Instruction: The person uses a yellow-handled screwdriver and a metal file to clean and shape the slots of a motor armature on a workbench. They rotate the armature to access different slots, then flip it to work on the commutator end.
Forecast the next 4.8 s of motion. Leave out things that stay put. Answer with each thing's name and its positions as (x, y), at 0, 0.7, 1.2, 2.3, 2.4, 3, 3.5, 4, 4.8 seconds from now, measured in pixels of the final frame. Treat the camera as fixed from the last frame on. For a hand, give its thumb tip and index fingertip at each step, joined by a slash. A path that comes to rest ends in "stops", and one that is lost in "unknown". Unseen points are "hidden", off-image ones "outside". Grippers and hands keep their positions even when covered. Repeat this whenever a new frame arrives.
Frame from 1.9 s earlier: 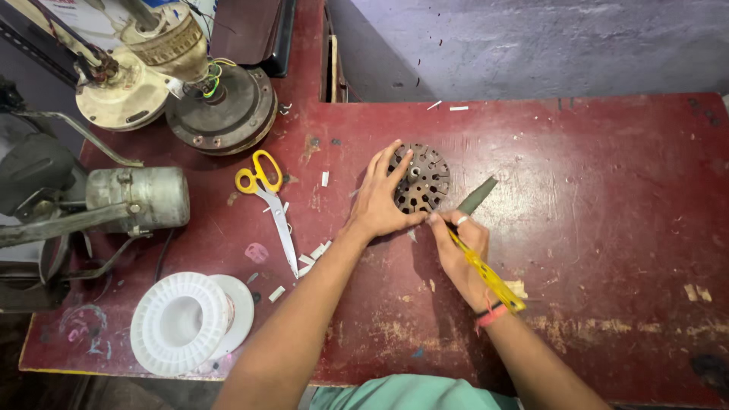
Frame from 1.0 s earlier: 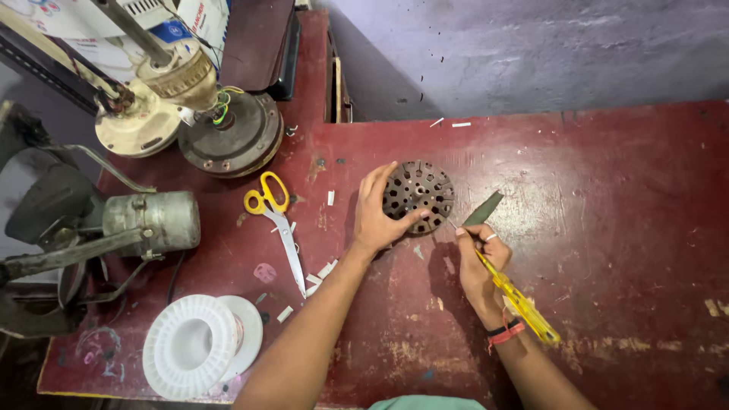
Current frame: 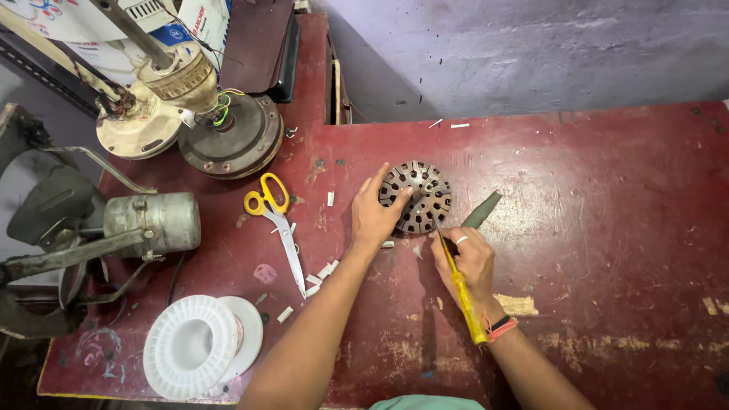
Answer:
yellow-handled screwdriver: (460, 285) (466, 275) (469, 275) (483, 266) (477, 275) (493, 269) stops
left hand: (410, 190)/(386, 162) (410, 190)/(391, 164) (410, 191)/(392, 163) (409, 189)/(392, 163) (409, 191)/(392, 165) (408, 188)/(389, 165) (391, 191)/(381, 165) (393, 194)/(383, 164) (422, 213)/(397, 158)
right hand: (438, 236)/(444, 235) (443, 227)/(447, 229) (445, 227)/(445, 230) (447, 220)/(449, 230) stops

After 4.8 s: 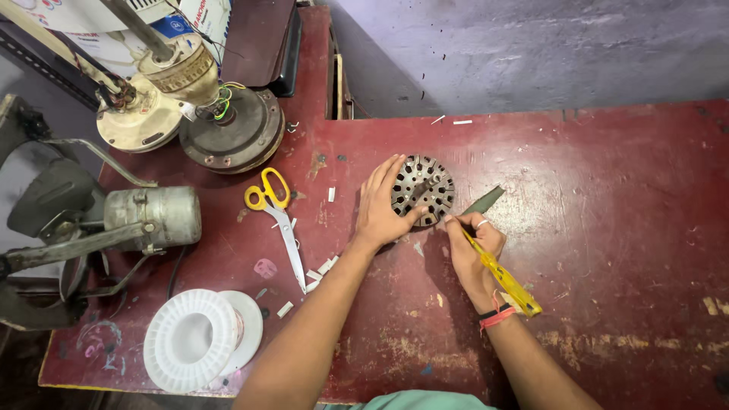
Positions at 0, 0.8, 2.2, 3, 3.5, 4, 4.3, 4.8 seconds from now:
yellow-handled screwdriver: (493, 265) (491, 265) (527, 273) (521, 246) (500, 244) (490, 255) (493, 252) (499, 258)
left hand: (425, 211)/(401, 155) (410, 202)/(402, 159) (419, 206)/(399, 162) stops
right hand: (451, 216)/(451, 225) (448, 216)/(449, 226) (455, 224)/(455, 229) (446, 217)/(449, 225) (440, 224)/(442, 224) (435, 228)/(434, 229) stops

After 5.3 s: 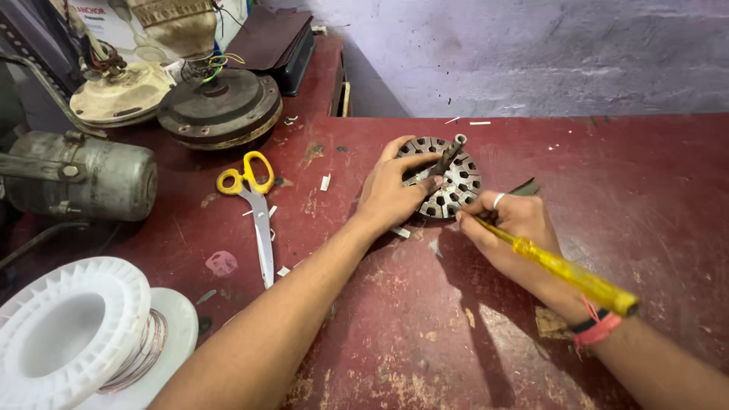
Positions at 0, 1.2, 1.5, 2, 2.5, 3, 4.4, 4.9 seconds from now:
yellow-handled screwdriver: (544, 259) (538, 266) (532, 266) (530, 263) (537, 262) (529, 257) (537, 265) (528, 261)

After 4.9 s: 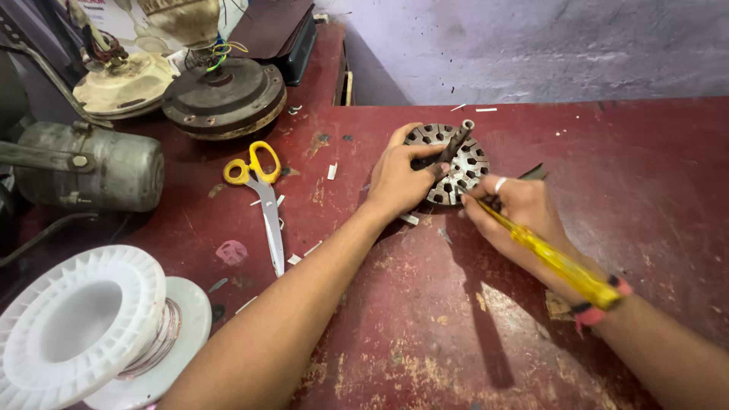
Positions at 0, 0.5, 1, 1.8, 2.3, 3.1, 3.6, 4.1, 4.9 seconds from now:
yellow-handled screwdriver: (540, 248) (542, 248) (541, 256) (535, 243) (543, 265) (569, 252) (600, 230) (602, 222) (558, 241)
left hand: (447, 167)/(447, 144) (446, 168)/(445, 144) (447, 168)/(447, 143) (448, 168)/(446, 143) (448, 168)/(448, 145) (437, 171)/(446, 144) (404, 120)/(406, 143) (394, 139)/(399, 129) (414, 143)/(410, 124)
right hand: (470, 201)/(470, 201) (466, 200)/(471, 201) (469, 205)/(470, 205) (468, 199)/(470, 198) (466, 203)/(469, 210) (479, 191)/(480, 196) (508, 174)/(513, 172) (507, 174)/(497, 171) (475, 198)/(475, 197)

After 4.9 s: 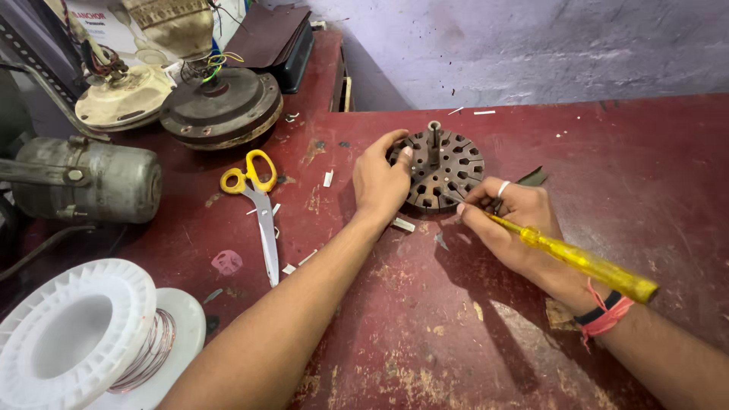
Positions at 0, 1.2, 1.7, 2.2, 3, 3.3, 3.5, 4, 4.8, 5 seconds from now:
yellow-handled screwdriver: (554, 247) (551, 248) (536, 265) (530, 265) (529, 267) (533, 268) (530, 268) (528, 269) (531, 268) (523, 263)
left hand: (408, 151)/(404, 132) (429, 158)/(406, 141) stops

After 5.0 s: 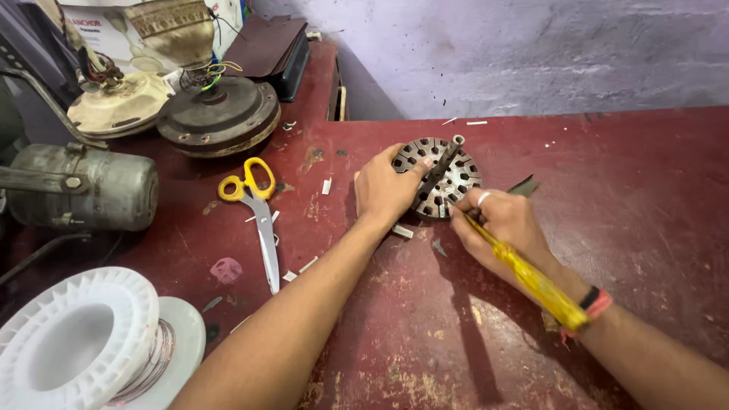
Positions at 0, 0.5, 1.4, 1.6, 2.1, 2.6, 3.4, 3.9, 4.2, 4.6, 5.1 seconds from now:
yellow-handled screwdriver: (517, 265) (523, 262) (525, 278) (523, 264) (524, 263) (529, 278) (523, 265) (526, 274) (528, 275) (530, 276) (529, 269)

